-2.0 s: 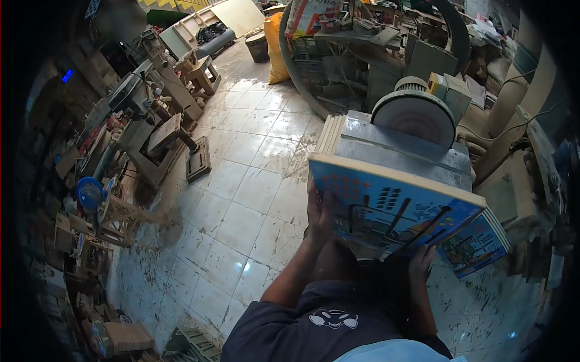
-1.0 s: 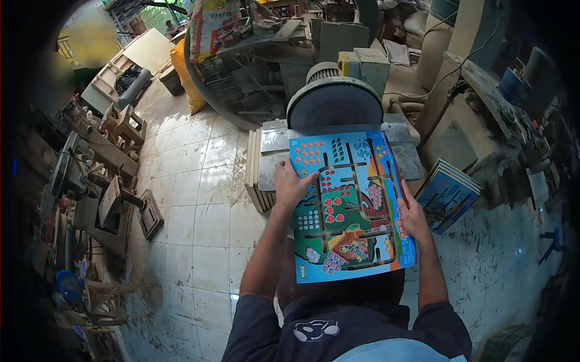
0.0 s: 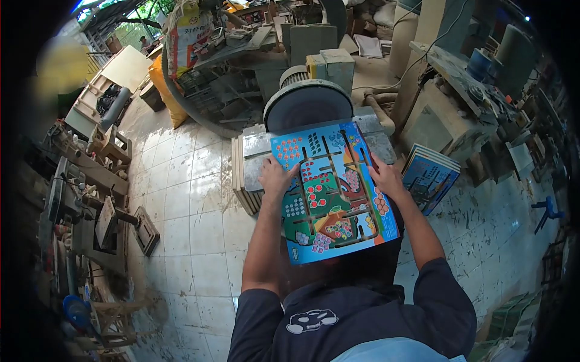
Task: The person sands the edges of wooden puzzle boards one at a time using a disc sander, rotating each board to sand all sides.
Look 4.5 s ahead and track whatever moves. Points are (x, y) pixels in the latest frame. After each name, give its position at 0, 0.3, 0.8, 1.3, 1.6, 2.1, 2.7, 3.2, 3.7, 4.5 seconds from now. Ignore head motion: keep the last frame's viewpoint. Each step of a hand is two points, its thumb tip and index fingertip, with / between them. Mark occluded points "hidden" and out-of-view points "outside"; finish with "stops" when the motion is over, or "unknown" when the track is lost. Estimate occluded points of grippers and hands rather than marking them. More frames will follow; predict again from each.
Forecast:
blue illustrated wooden maze puzzle board: (333, 190) (333, 189) (328, 181) (325, 176) (324, 173) (321, 172) (320, 172) (316, 171) (313, 170) (292, 173)
left hand: (299, 166)/(272, 156) (298, 166)/(272, 157) (298, 159)/(275, 151) (297, 155)/(272, 144) (296, 154)/(270, 142) (295, 153)/(269, 140) (293, 151)/(268, 140) (290, 151)/(267, 140) (285, 150)/(263, 140) (264, 154)/(241, 143)
right hand: (370, 167)/(374, 152) (371, 166)/(374, 152) (370, 162)/(374, 149) (368, 157)/(372, 144) (367, 156)/(371, 143) (365, 153)/(369, 139) (363, 148)/(365, 134) (360, 147)/(363, 135) (356, 147)/(359, 135) (333, 149)/(337, 136)

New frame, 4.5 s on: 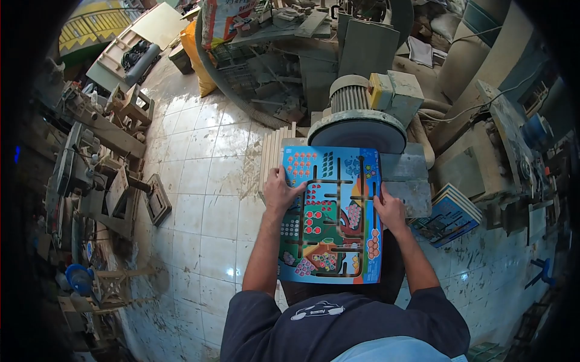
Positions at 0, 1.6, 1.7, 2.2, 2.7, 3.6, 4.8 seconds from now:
blue illustrated wooden maze puzzle board: (330, 213) (341, 213) (346, 213) (348, 213) (347, 217) (405, 222) (406, 219)
left hand: (305, 185)/(281, 166) (317, 189)/(297, 171) (317, 189)/(296, 171) unknown

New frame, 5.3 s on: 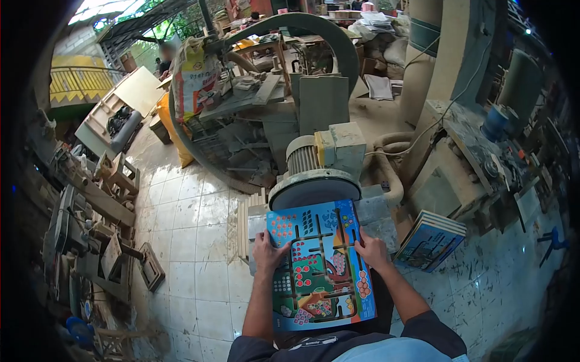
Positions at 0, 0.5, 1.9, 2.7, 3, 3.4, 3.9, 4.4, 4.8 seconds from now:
blue illustrated wooden maze puzzle board: (320, 265) (313, 264) (305, 263) (303, 264) (302, 265) (302, 267) (308, 276) (314, 284) (316, 287)
left hand: (290, 244)/(266, 230) (282, 245)/(259, 231) (276, 245)/(259, 234) (273, 247)/(253, 234) (272, 247)/(253, 234) (271, 247)/(253, 235) (227, 280)/(248, 267) (234, 291)/(252, 286) (247, 285)/(260, 285)
right hand: (356, 243)/(362, 227) (348, 244)/(353, 228) (339, 246)/(344, 230) (336, 246)/(341, 231) (335, 246)/(340, 232) (335, 247)/(340, 231) (349, 274)/(353, 258) (360, 275)/(364, 258) (363, 278)/(366, 261)

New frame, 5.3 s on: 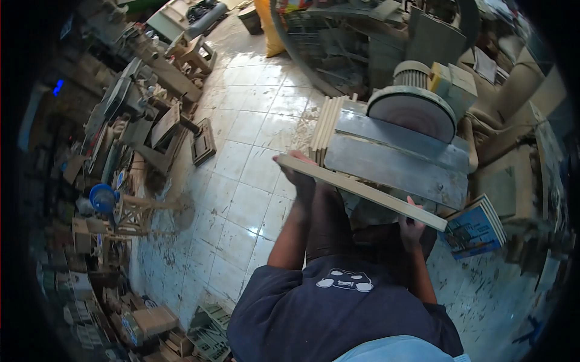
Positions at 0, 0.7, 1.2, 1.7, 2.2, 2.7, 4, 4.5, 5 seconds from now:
blue illustrated wooden maze puzzle board: (359, 191) (396, 187) (411, 197) (417, 193) (418, 190) (417, 189) (407, 185) (403, 183) (398, 181)
left hand: (289, 160)/(304, 162) (341, 142)/(350, 144) (396, 167)/(377, 144) (400, 162)/(381, 137) (401, 160)/(383, 136) (401, 159)/(383, 135) (392, 156)/(373, 131) (386, 153)/(369, 131) (380, 150)/(364, 129)
right hand: (401, 211)/(408, 198) (434, 218)/(434, 210) (451, 216)/(459, 205) (455, 209)/(464, 197) (457, 207)/(466, 193) (457, 200)/(466, 187) (451, 191)/(459, 179) (447, 188)/(455, 177) (441, 186)/(449, 175)

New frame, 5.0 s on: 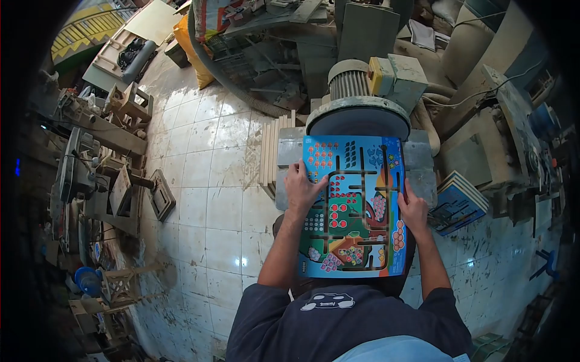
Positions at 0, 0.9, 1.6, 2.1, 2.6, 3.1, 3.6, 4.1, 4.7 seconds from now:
blue illustrated wooden maze puzzle board: (353, 205) (339, 201) (334, 198) (333, 197) (331, 197) (330, 198) (332, 206) (343, 213) (350, 220)
left hand: (325, 179)/(303, 161) (311, 176)/(288, 159) (303, 175)/(284, 159) (300, 174)/(282, 158) (297, 174)/(278, 158) (295, 174)/(275, 158) (297, 183)/(273, 162) (310, 223)/(259, 210) (315, 224)/(261, 217)
right hand: (401, 195)/(407, 179) (385, 193)/(392, 177) (378, 191)/(385, 175) (374, 190)/(381, 175) (373, 190)/(379, 174) (370, 191)/(376, 175) (376, 204)/(387, 182) (383, 224)/(392, 213) (393, 227)/(403, 224)

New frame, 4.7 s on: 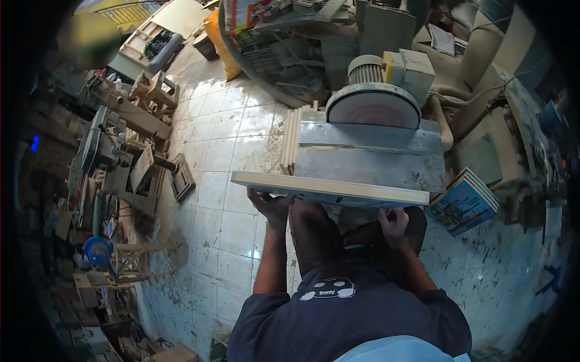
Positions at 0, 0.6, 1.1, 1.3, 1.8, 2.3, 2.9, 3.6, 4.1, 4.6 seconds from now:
blue illustrated wooden maze puzzle board: (330, 193) (336, 191) (335, 195) (337, 193) (366, 185) (393, 195) (400, 200) (387, 185) (385, 178) (385, 178)
left hand: (295, 191)/(248, 179) (303, 201)/(250, 180) (315, 196)/(281, 173) (325, 195)/(307, 167) (263, 179)/(246, 164) (329, 196)/(329, 171) (358, 194)/(351, 179) (335, 167)/(321, 151) (329, 167)/(323, 151) (330, 163)/(323, 150)
right hand: (379, 208)/(388, 206) (383, 209)/(395, 192) (389, 217)/(410, 181) (385, 207)/(396, 192) (444, 201)/(437, 198) (448, 208)/(443, 208) (451, 213)/(440, 208) (439, 194)/(450, 181) (441, 188)/(449, 174) (442, 188)/(451, 174)

